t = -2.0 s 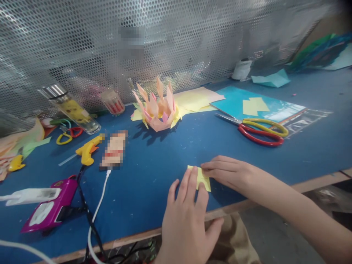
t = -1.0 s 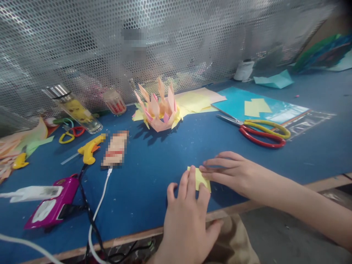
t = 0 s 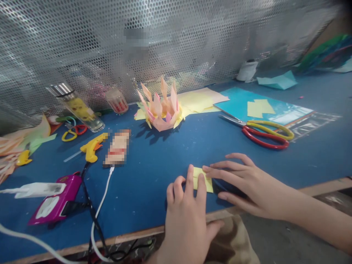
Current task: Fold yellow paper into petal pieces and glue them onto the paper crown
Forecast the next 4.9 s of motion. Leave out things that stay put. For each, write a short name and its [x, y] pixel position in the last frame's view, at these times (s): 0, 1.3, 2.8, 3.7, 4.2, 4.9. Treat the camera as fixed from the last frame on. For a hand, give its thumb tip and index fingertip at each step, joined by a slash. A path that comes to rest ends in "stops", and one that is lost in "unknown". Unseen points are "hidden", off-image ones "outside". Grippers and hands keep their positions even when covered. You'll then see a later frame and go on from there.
small folded yellow paper: [201, 180] [184, 142] [187, 142] [187, 144] [185, 146] [185, 147]
left hand: [216, 220]/[201, 175] [181, 142]/[169, 146] [188, 171]/[190, 154] [191, 175]/[191, 156] stops
right hand: [219, 190]/[203, 172] [200, 140]/[199, 143] [194, 140]/[196, 143] [197, 145]/[190, 144] [198, 148]/[189, 147] [203, 149]/[188, 147]

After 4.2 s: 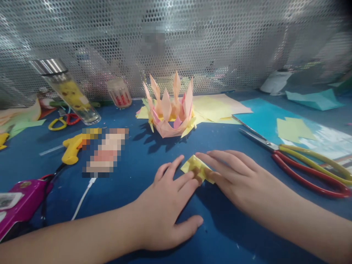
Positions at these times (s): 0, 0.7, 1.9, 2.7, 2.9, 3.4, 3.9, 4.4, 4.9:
small folded yellow paper: [196, 169] [196, 170] [201, 167] [203, 177] [203, 177] [200, 178] [201, 176] [205, 178] [205, 178]
left hand: [200, 219]/[202, 185] [201, 219]/[201, 184] [191, 187]/[199, 175] [190, 178]/[199, 164] [191, 180]/[202, 167] [192, 181]/[191, 180] [187, 178]/[188, 180] [190, 188]/[194, 181] [190, 195]/[196, 181]
right hand: [217, 178]/[201, 170] [224, 180]/[199, 170] [214, 171]/[205, 172] [208, 179]/[205, 180] [209, 176]/[204, 179] [205, 177]/[198, 176] [206, 178]/[204, 182] [215, 179]/[206, 182] [221, 180]/[207, 184]

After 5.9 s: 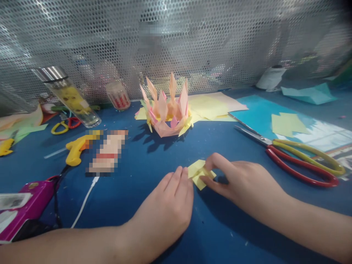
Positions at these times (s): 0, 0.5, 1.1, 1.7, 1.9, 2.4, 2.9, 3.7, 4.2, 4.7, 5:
small folded yellow paper: [200, 174] [200, 173] [199, 173] [200, 173] [199, 173] [198, 173] [201, 172] [199, 173] [198, 163] stops
left hand: [182, 196]/[192, 180] [183, 195]/[194, 182] [185, 188]/[193, 185] [189, 192]/[192, 192] [189, 192]/[195, 189] [188, 203]/[193, 199] [193, 197]/[194, 190] [197, 200]/[199, 190] [196, 202]/[199, 177] stops
right hand: [205, 172]/[210, 173] [211, 166]/[207, 170] [210, 168]/[201, 170] [209, 175]/[202, 171] [205, 181]/[192, 172] [212, 165]/[206, 167] [205, 179]/[201, 158] [209, 183]/[204, 179] [213, 163]/[198, 158] [217, 174]/[201, 179] [218, 175]/[201, 184]

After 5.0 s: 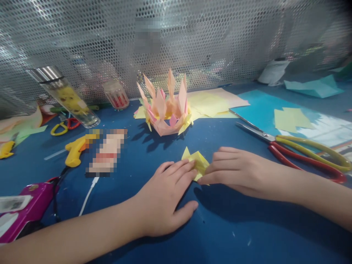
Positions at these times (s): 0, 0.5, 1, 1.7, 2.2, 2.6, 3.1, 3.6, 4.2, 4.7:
small folded yellow paper: [196, 164] [198, 164] [199, 165] [196, 167] [196, 167] [197, 164] [202, 173] stops
left hand: [196, 205]/[198, 174] [196, 203]/[199, 176] [194, 202]/[196, 171] [196, 203]/[198, 179] [196, 203]/[201, 175] [197, 204]/[207, 178] [204, 218]/[201, 190] [210, 228]/[204, 191] [209, 227]/[204, 191] [209, 228]/[209, 187]
right hand: [218, 174]/[201, 183] [213, 169]/[206, 166] [209, 169]/[213, 159] [219, 174]/[207, 176] [213, 178]/[204, 177] [214, 174]/[215, 178] [218, 173]/[210, 175] [221, 174]/[212, 176] [222, 169]/[212, 175] [223, 172]/[224, 183]

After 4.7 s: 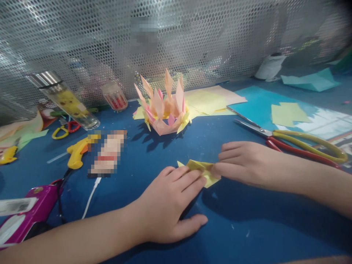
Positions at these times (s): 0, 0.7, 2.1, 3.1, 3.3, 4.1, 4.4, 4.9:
left hand: [208, 221]/[208, 183] [207, 216]/[198, 170] [197, 196]/[200, 180] [195, 194]/[197, 169] [194, 195]/[197, 178] [191, 164]/[187, 163] [187, 162]/[189, 150] [183, 167]/[191, 168]
right hand: [220, 167]/[222, 178] [207, 173]/[205, 168] [211, 167]/[211, 173] [209, 169]/[203, 173] [210, 168]/[204, 174] [208, 168]/[203, 172] [209, 169]/[203, 173] [205, 171]/[198, 168]

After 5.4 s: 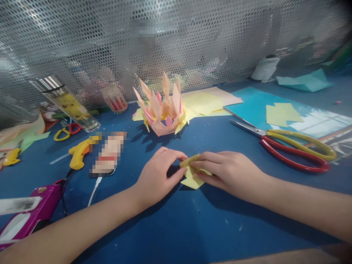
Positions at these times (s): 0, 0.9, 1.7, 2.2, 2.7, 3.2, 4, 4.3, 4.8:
left hand: [184, 166]/[186, 162] [180, 166]/[184, 166] [180, 170]/[184, 174] [186, 171]/[182, 173] [184, 172]/[187, 169] [180, 172]/[184, 170] [183, 168]/[182, 170] [180, 169]/[182, 170] [180, 176]/[186, 170]
right hand: [197, 171]/[193, 167] [197, 177]/[194, 169] [198, 169]/[200, 173] [199, 171]/[198, 173] [198, 171]/[196, 173] [200, 176]/[195, 177] [197, 170]/[195, 172] [196, 170]/[194, 172] [200, 177]/[195, 176]

